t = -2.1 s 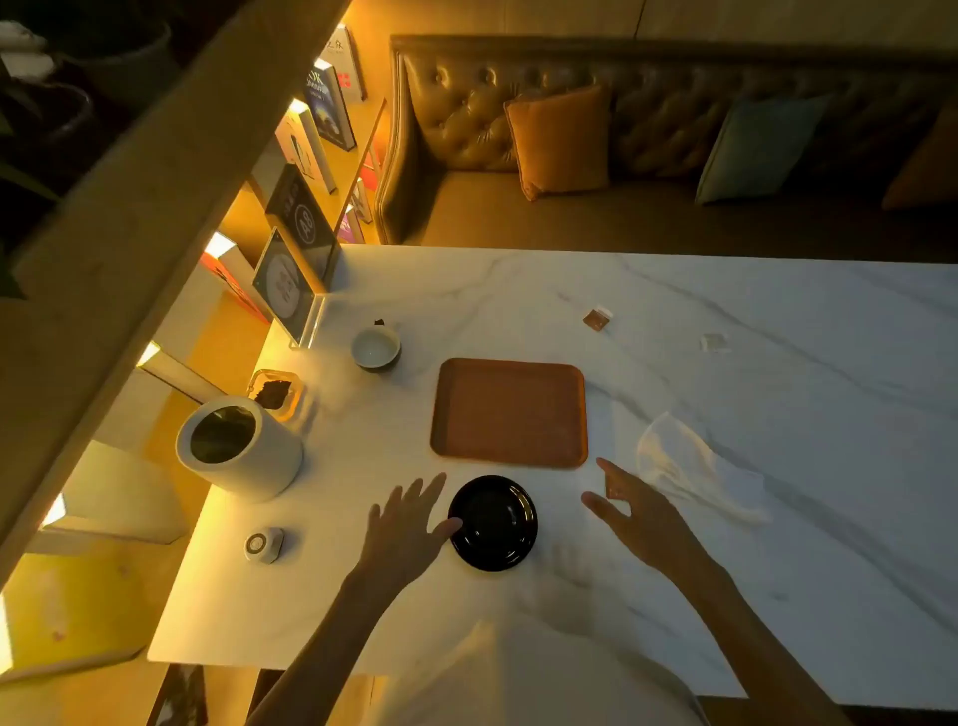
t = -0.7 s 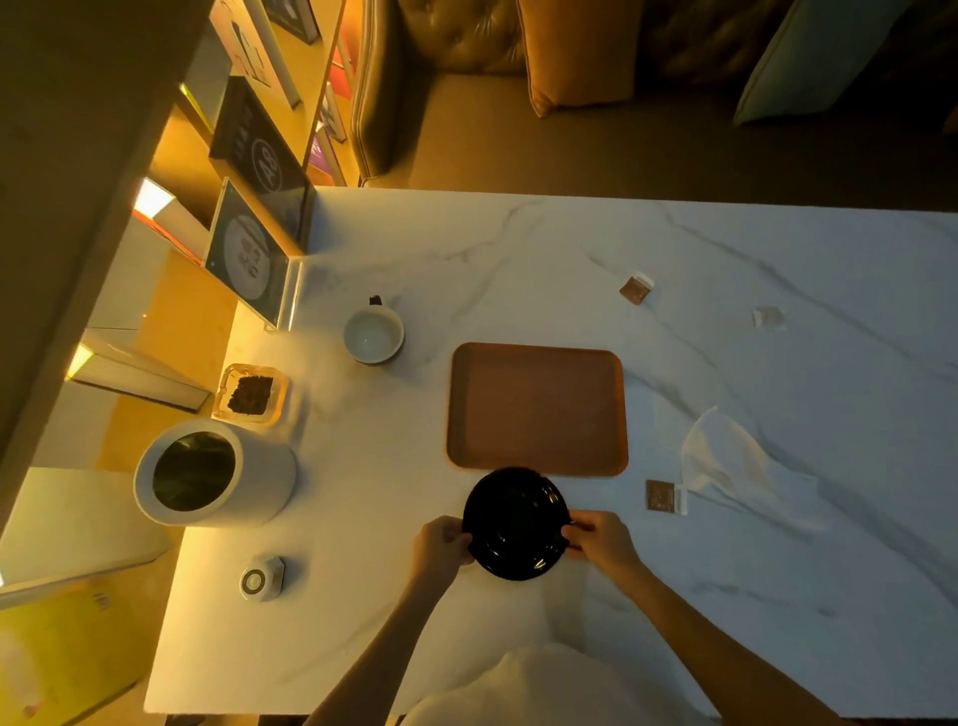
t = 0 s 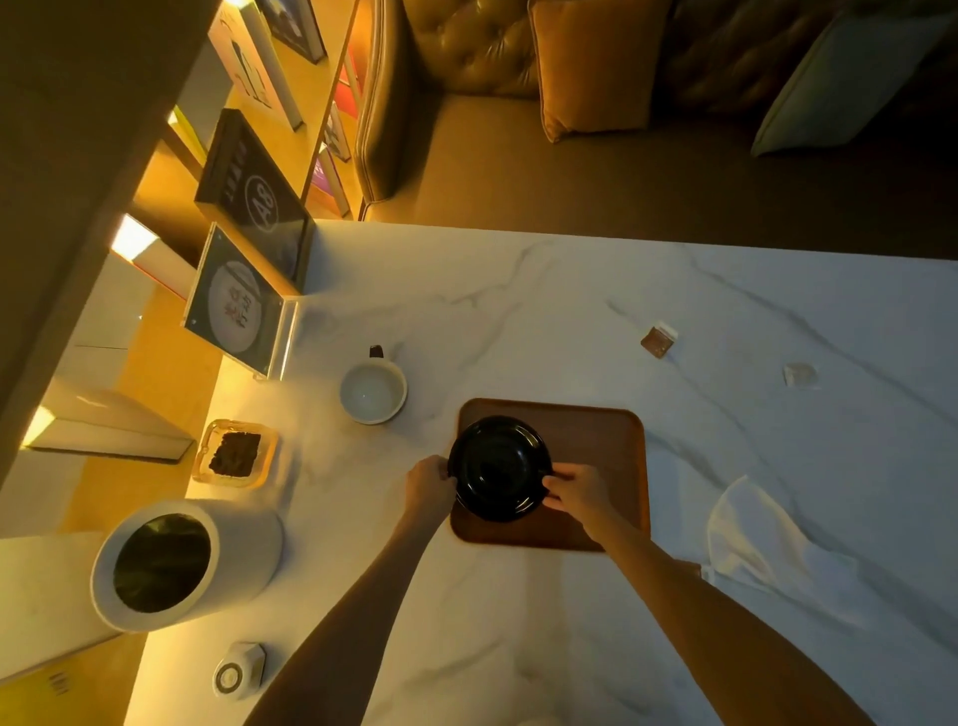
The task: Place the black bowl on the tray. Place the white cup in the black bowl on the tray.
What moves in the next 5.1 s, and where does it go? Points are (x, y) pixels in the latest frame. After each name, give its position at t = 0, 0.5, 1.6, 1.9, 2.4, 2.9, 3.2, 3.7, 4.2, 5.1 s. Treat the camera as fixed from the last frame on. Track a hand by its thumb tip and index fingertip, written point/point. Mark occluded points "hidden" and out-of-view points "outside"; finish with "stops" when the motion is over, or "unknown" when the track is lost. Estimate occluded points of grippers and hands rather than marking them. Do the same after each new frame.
black shallow bowl: (500, 469) (498, 472) (499, 471) (500, 472) (493, 438) stops
white cup with dark handle: (373, 389) (373, 389) (373, 389) (373, 389) (373, 389) (373, 389) (374, 391) (373, 389) (410, 399) (507, 471)
left hand: (448, 481)/(452, 472) (449, 477)/(449, 468) (449, 479)/(456, 466) (450, 479)/(453, 469) (378, 458)/(386, 460) (343, 398)/(334, 395) (350, 403)/(342, 383) (352, 408)/(347, 381) (396, 416)/(381, 386) (492, 488)/(478, 456)
right hand: (545, 486)/(548, 469) (544, 480)/(544, 473) (549, 477)/(551, 476) (549, 479)/(551, 478) (528, 422)/(525, 430) (393, 381)/(408, 371) (393, 397)/(397, 371) (386, 396)/(387, 369) (430, 409)/(425, 374) (528, 475)/(525, 446)

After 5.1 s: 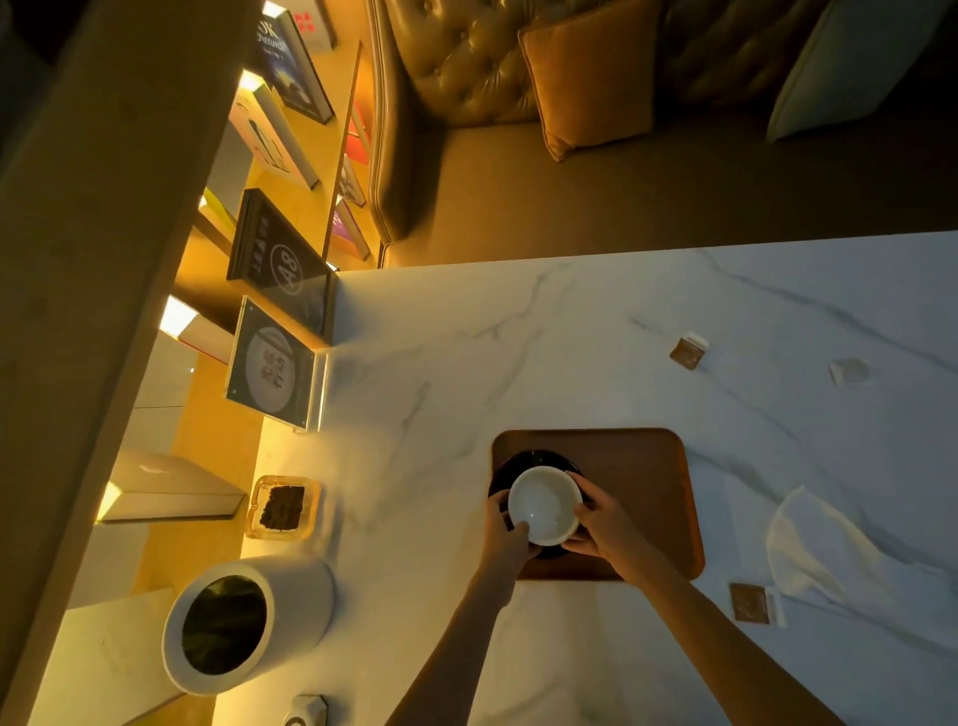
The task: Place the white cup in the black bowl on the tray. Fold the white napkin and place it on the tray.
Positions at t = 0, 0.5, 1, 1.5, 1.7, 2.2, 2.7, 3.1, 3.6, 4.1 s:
left hand: (532, 523)/(514, 491) (521, 516)/(510, 492) (517, 511)/(509, 492) (516, 511)/(508, 491) (516, 511)/(505, 491) (519, 517)/(504, 500) (496, 588)/(478, 553) (504, 680)/(492, 642) (519, 713)/(513, 681) (680, 665)/(676, 659)
right hand: (567, 507)/(560, 477) (565, 504)/(564, 484) (561, 506)/(562, 485) (562, 509)/(566, 488) (561, 508)/(564, 487) (571, 510)/(574, 495) (646, 591)/(640, 561) (702, 714)/(698, 666) outside/(739, 705) outside/(918, 722)

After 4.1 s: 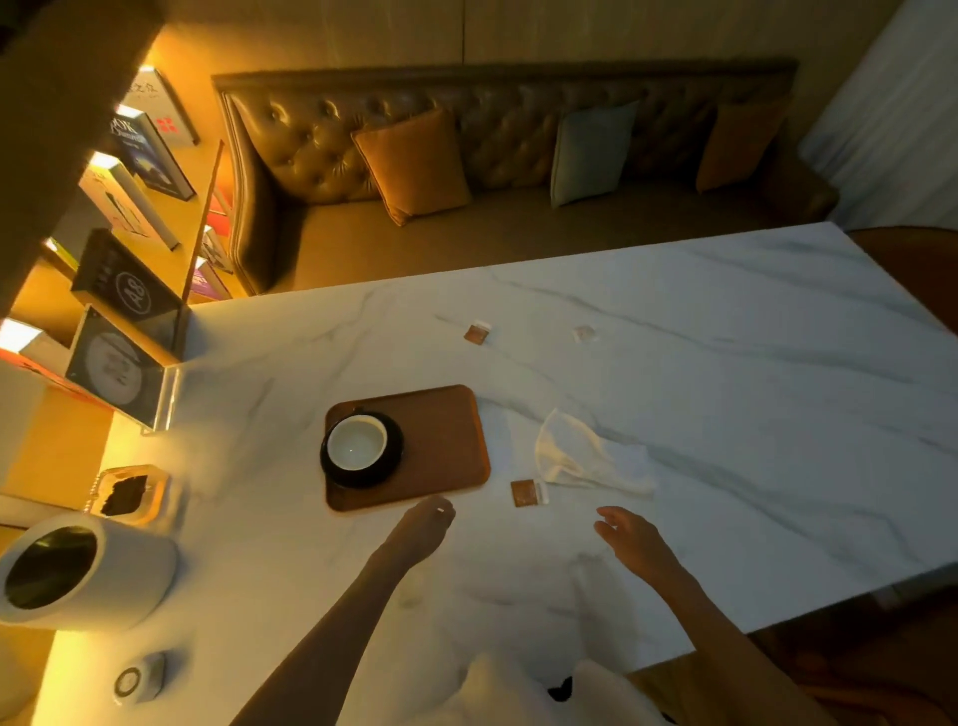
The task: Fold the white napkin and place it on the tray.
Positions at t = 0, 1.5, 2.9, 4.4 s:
white napkin: (587, 457) (587, 452) (647, 309) (663, 261)
left hand: (445, 513)/(449, 517) (569, 437)/(561, 436) (644, 236)/(648, 215) (617, 149)/(656, 167)
right hand: (598, 527)/(599, 515) (574, 429)/(574, 407) (677, 234)/(655, 212) (766, 150)/(725, 155)

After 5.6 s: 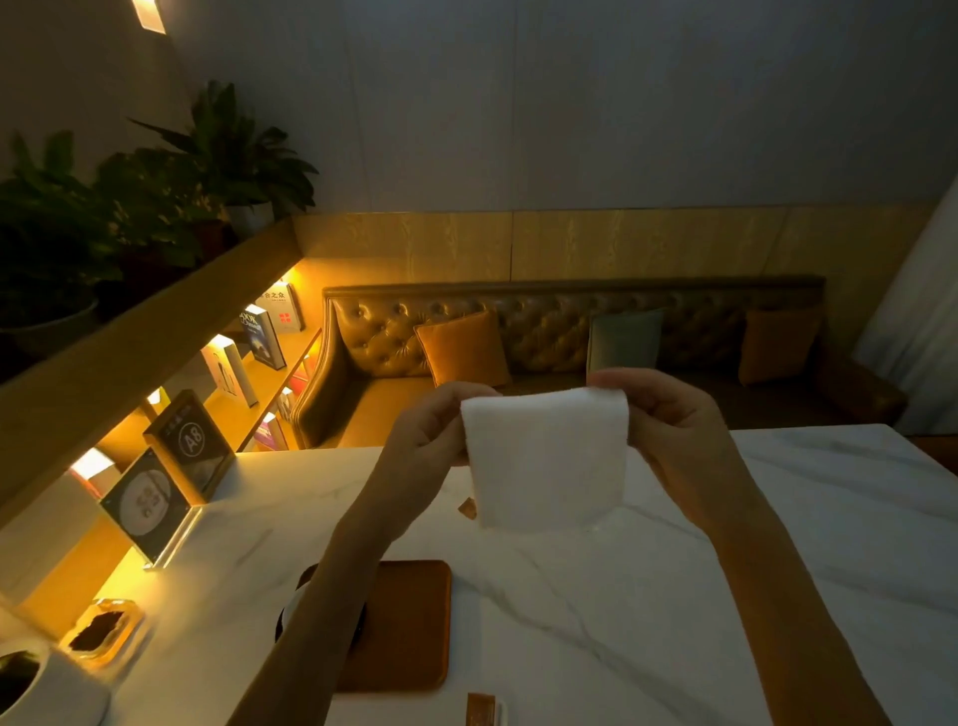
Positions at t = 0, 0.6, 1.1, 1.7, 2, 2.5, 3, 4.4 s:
white napkin: (545, 458) (541, 445) (560, 527) (494, 545) (493, 536) (502, 541) (465, 562) (401, 649)
left hand: (478, 410)/(500, 398) (466, 393)/(488, 375) (517, 522)/(519, 494) (457, 547)/(458, 523) (453, 529)/(458, 513) (433, 534)/(462, 542) (396, 565)/(423, 586) (370, 640)/(364, 636)
right hand: (613, 412)/(602, 373) (604, 398)/(595, 372) (598, 488)/(582, 484) (528, 530)/(519, 497) (529, 530)/(518, 502) (557, 532)/(537, 531) (518, 513)/(492, 504) (425, 635)/(438, 632)

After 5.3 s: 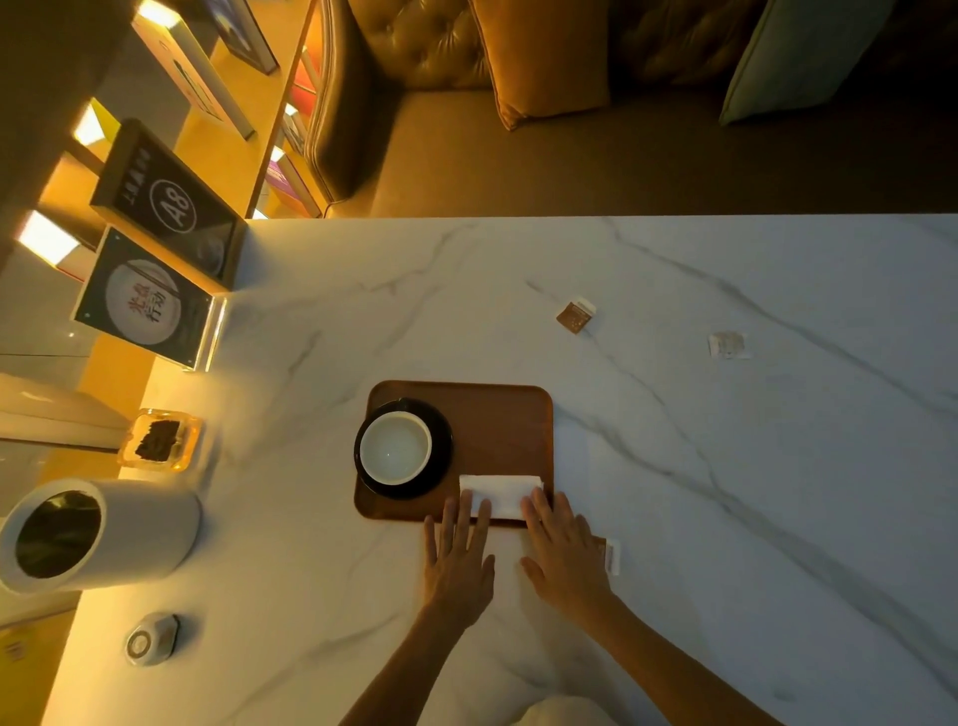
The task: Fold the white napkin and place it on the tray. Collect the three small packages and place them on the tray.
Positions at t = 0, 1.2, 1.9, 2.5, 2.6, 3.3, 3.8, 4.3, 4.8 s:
small brown snack packet: (606, 555) (606, 555) (606, 555) (598, 560) (600, 563) (615, 538) (569, 392) (534, 331) (536, 333)
left hand: (496, 553)/(481, 497) (499, 551)/(481, 498) (580, 547)/(570, 519) (594, 567)/(580, 549) (596, 577)/(580, 557) (628, 560)/(642, 559) (581, 396)/(587, 398) (545, 334)/(550, 337) (535, 326)/(554, 338)
right hand: (519, 571)/(532, 510) (600, 530)/(605, 497) (708, 586)/(703, 573) (623, 575)/(621, 575) (627, 574)/(626, 577) (641, 524)/(633, 525) (600, 367)/(596, 365) (581, 314)/(587, 333) (582, 325)/(581, 330)

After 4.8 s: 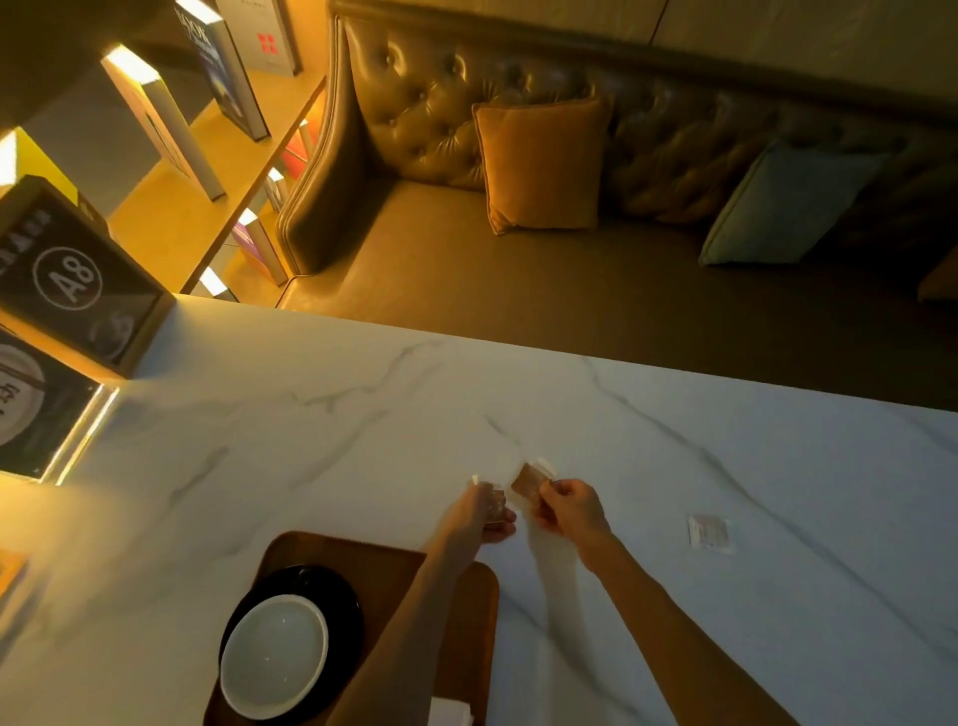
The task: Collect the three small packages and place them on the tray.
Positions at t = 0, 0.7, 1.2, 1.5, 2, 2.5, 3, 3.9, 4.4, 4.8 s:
small brown snack packet: (489, 494) (511, 502) (601, 542) (604, 565) (752, 666) outside outside outside outside outside
small brown snack packet: (531, 479) (514, 502) (609, 543) (618, 568) (808, 716) outside hidden hidden hidden outside
small pale translucent packet: (711, 533) (711, 533) (701, 533) (688, 540) (778, 675) outside hidden hidden outside outside
left hand: (489, 485)/(510, 506) (516, 504)/(523, 509) (602, 544)/(621, 551) (602, 551)/(631, 575) (798, 698)/(829, 715) outside unknown
right hand: (545, 490)/(544, 494) (627, 498)/(623, 498) (708, 534)/(707, 533) (688, 539)/(700, 543) outside/(813, 718) outside unknown

